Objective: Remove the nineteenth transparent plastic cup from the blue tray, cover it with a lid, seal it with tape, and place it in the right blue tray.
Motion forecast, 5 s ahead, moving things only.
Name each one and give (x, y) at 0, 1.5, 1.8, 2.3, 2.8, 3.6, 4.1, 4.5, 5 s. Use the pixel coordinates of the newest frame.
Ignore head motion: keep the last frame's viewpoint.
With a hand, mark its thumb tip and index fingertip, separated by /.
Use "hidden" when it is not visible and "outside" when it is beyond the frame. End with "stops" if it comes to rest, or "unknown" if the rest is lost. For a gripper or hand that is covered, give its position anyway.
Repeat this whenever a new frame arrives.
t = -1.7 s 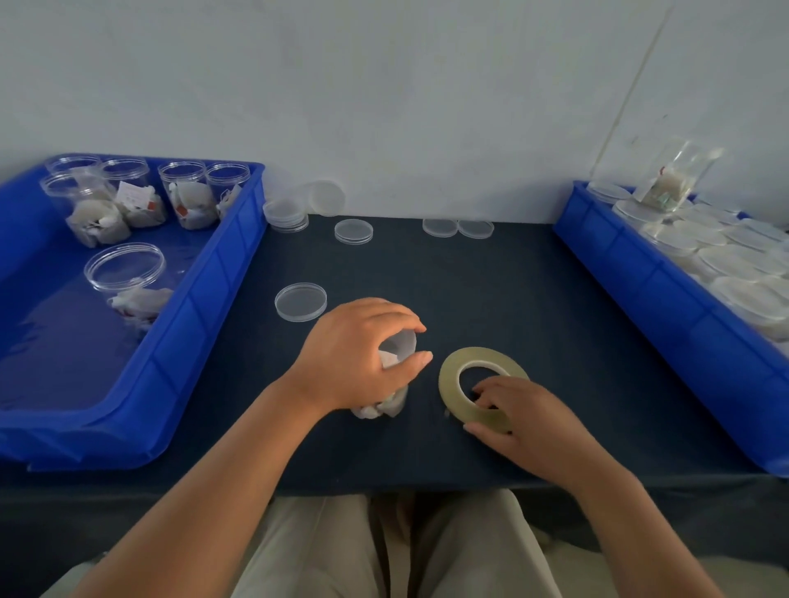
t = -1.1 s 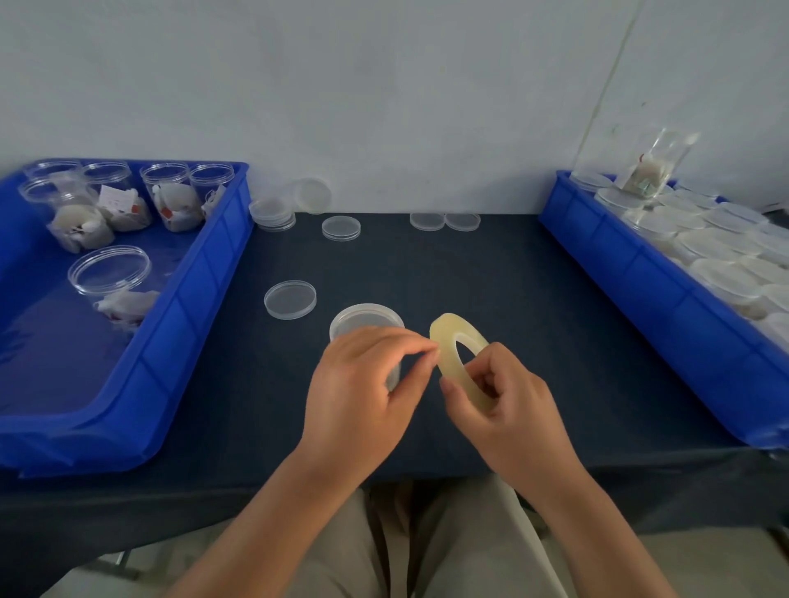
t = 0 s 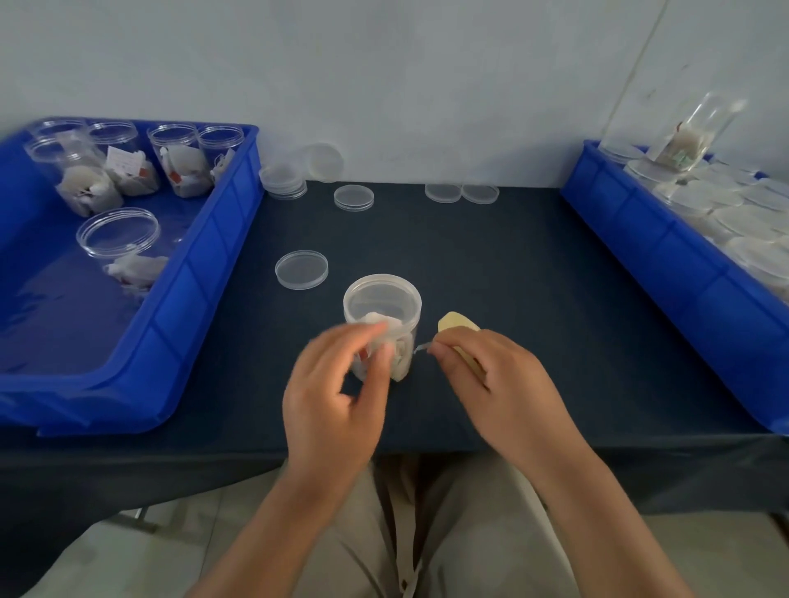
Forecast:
clear plastic cup of tea bags: (382, 328) (386, 344) (382, 344) (375, 349) (375, 356) (373, 348) (362, 350) (377, 342) (368, 331)
yellowish tape roll: (464, 344) (451, 327) (461, 355) (463, 323) (458, 333) (447, 352) (442, 328) (444, 329) (429, 337)
left hand: (385, 345)/(381, 324) (410, 312)/(382, 287) (397, 308)/(378, 287) (380, 306)/(377, 298) (372, 306)/(384, 278) (382, 300)/(364, 290) (359, 289)/(384, 304) (366, 291)/(370, 288) (384, 284)/(367, 295)
right hand: (441, 348)/(430, 349) (418, 311)/(418, 324) (423, 309)/(412, 326) (436, 314)/(427, 310) (418, 315)/(405, 289) (433, 326)/(417, 299) (410, 318)/(402, 275) (419, 319)/(412, 290) (415, 329)/(413, 293)

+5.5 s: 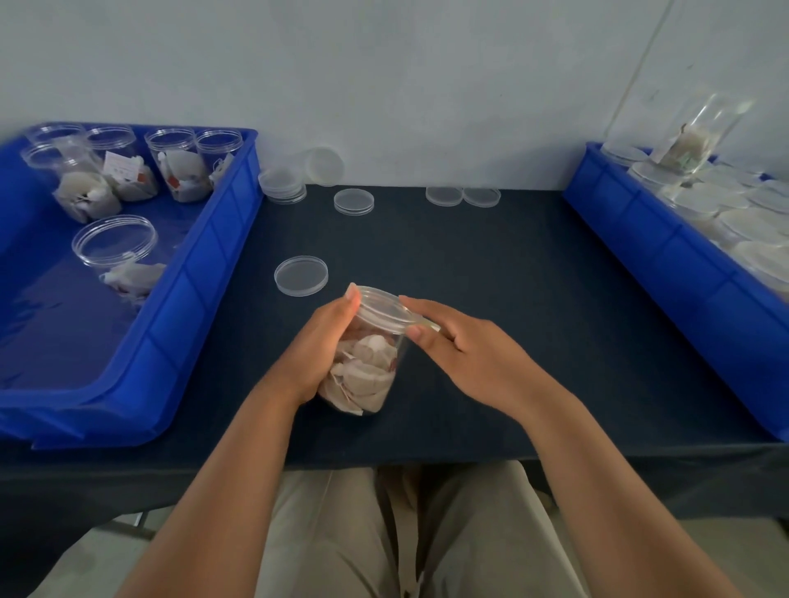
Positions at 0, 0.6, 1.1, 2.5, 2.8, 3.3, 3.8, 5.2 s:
yellowish tape roll: (436, 329) (432, 333) (444, 332) (432, 333) (433, 332) (425, 337) (431, 329) (447, 308)
left hand: (359, 281)/(395, 309) (397, 302)/(363, 277) (370, 272)/(391, 289) (358, 286)/(390, 304) (356, 276)/(367, 279) (388, 295)/(369, 279) (367, 283)/(389, 299) (394, 328)/(378, 303)
right hand: (411, 323)/(399, 292) (403, 324)/(408, 289) (428, 323)/(421, 284) (408, 332)/(397, 292) (404, 328)/(404, 297) (395, 338)/(404, 296) (405, 329)/(397, 299) (429, 327)/(436, 343)

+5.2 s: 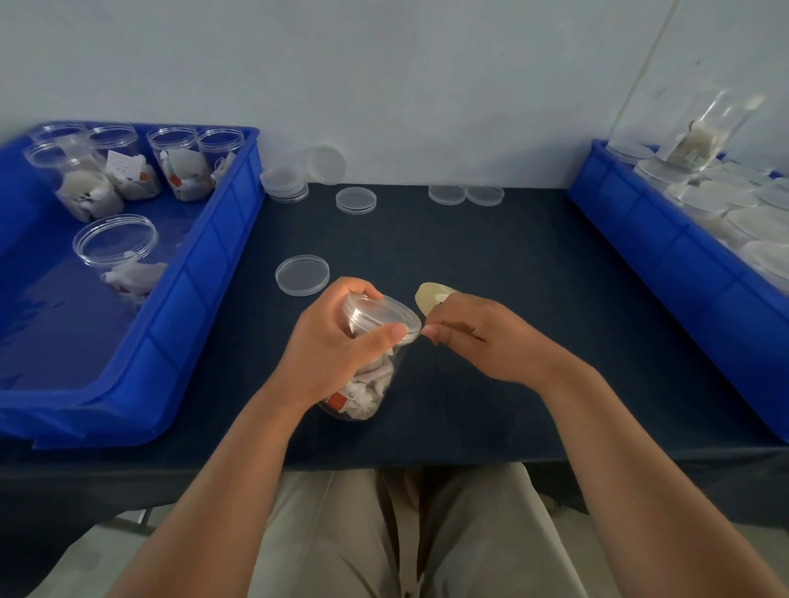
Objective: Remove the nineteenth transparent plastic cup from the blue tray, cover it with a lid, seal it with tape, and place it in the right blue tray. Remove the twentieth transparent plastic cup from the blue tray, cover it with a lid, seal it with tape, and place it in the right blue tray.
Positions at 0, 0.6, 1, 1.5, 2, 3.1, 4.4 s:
clear plastic cup of tea bags: (367, 358) (361, 352) (366, 354) (366, 354) (369, 358) hidden (783, 116)
yellowish tape roll: (449, 308) (501, 334) (489, 348) stops
left hand: (394, 329)/(379, 304) (368, 308)/(358, 291) (378, 312)/(363, 289) (360, 299)/(367, 287) (334, 289)/(364, 267) unknown
right hand: (430, 327)/(437, 344) (452, 355)/(441, 340) (412, 364)/(429, 291) (404, 320)/(395, 289) (380, 329)/(383, 298) unknown

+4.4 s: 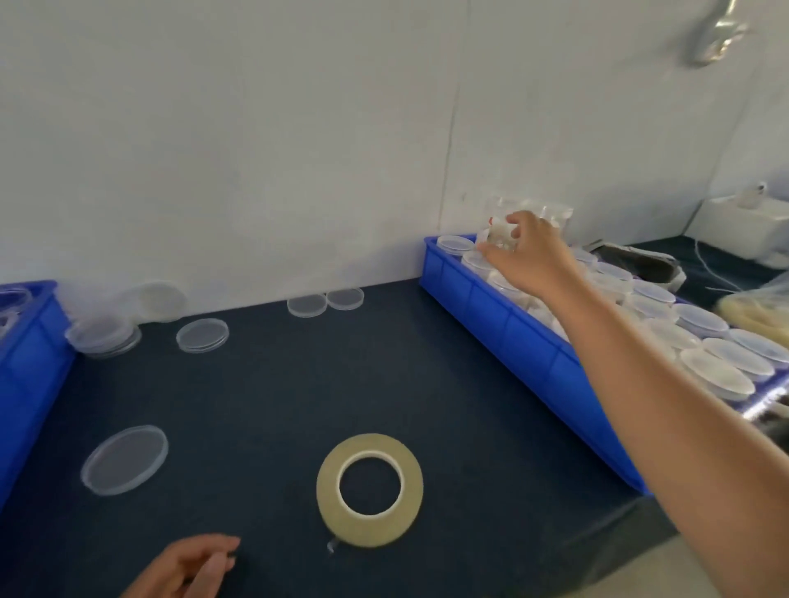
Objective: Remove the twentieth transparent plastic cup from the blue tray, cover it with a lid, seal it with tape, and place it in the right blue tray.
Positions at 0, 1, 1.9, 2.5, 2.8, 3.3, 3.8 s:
clear plastic cup of tea bags: outside outside outside (206, 545) stops
round translucent lid: (125, 460) (125, 460) (125, 460) (123, 462) (135, 456) (170, 476) (136, 487)

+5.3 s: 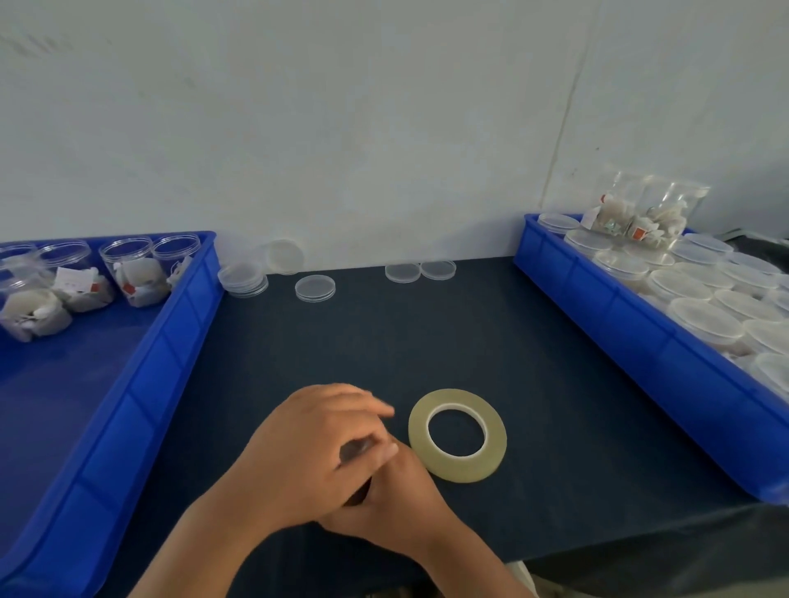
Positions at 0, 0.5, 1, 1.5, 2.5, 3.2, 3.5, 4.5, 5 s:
yellowish tape roll: (457, 434) (457, 434) (457, 434) (457, 434) (442, 415) (414, 443) (417, 466) (414, 443) (417, 425)
clear plastic cup of tea bags: (355, 469) (356, 459) (356, 444) (366, 445) (357, 455) (344, 443) (344, 443) (347, 448) (351, 444)
round translucent lid: (355, 441) (358, 436) (351, 420) (361, 425) (351, 420) (340, 419) (340, 419) (349, 399) (357, 398)
left hand: (397, 443)/(389, 442) (408, 440)/(376, 407) (395, 426)/(366, 375) (388, 426)/(379, 405) (404, 449)/(388, 400) (406, 458)/(395, 442) (395, 454)/(395, 444) (353, 419)/(311, 358) (390, 426)/(350, 379)
right hand: (317, 501)/(323, 441) (309, 497)/(325, 428) (321, 468)/(336, 416) (327, 476)/(347, 419) (435, 441)/(447, 446) (418, 474)/(398, 439) (420, 472)/(394, 457) (389, 441)/(393, 453) (392, 419)/(387, 423)

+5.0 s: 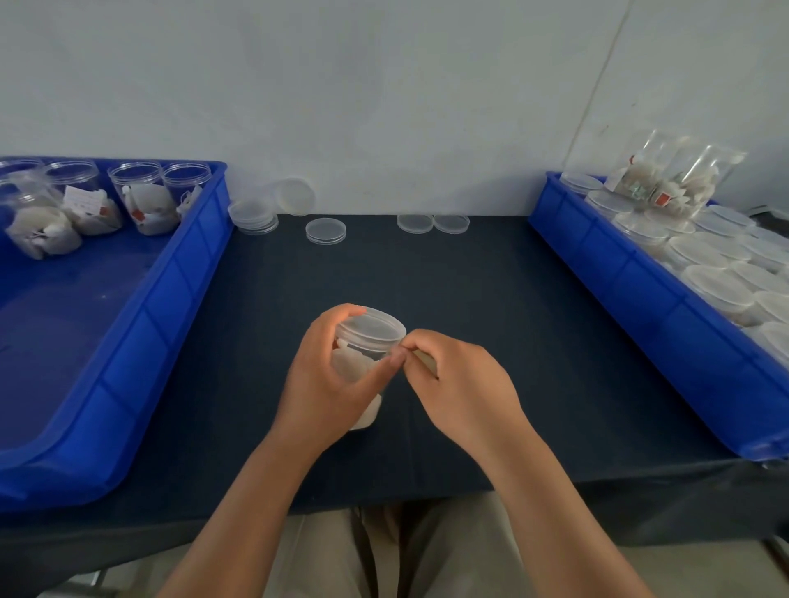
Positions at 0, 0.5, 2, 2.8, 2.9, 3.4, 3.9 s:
yellowish tape roll: (424, 361) (417, 363) (409, 347) (388, 364) (397, 356) stops
clear plastic cup of tea bags: (362, 369) (363, 364) (344, 377) (333, 371) (332, 373) (340, 383) (344, 375)
round translucent lid: (370, 327) (370, 325) (358, 329) (339, 324) (339, 326) (350, 333) (346, 330)
left hand: (401, 356)/(363, 311) (383, 345)/(352, 294) (339, 322)/(354, 296) (335, 320)/(332, 305) (329, 318)/(335, 309) (324, 320)/(350, 316) (369, 339)/(328, 305)
right hand: (401, 352)/(396, 357) (385, 355)/(397, 362) (388, 339)/(382, 312) (384, 356)/(378, 322) (390, 350)/(379, 319) (384, 344)/(372, 315) (378, 352)/(371, 320)

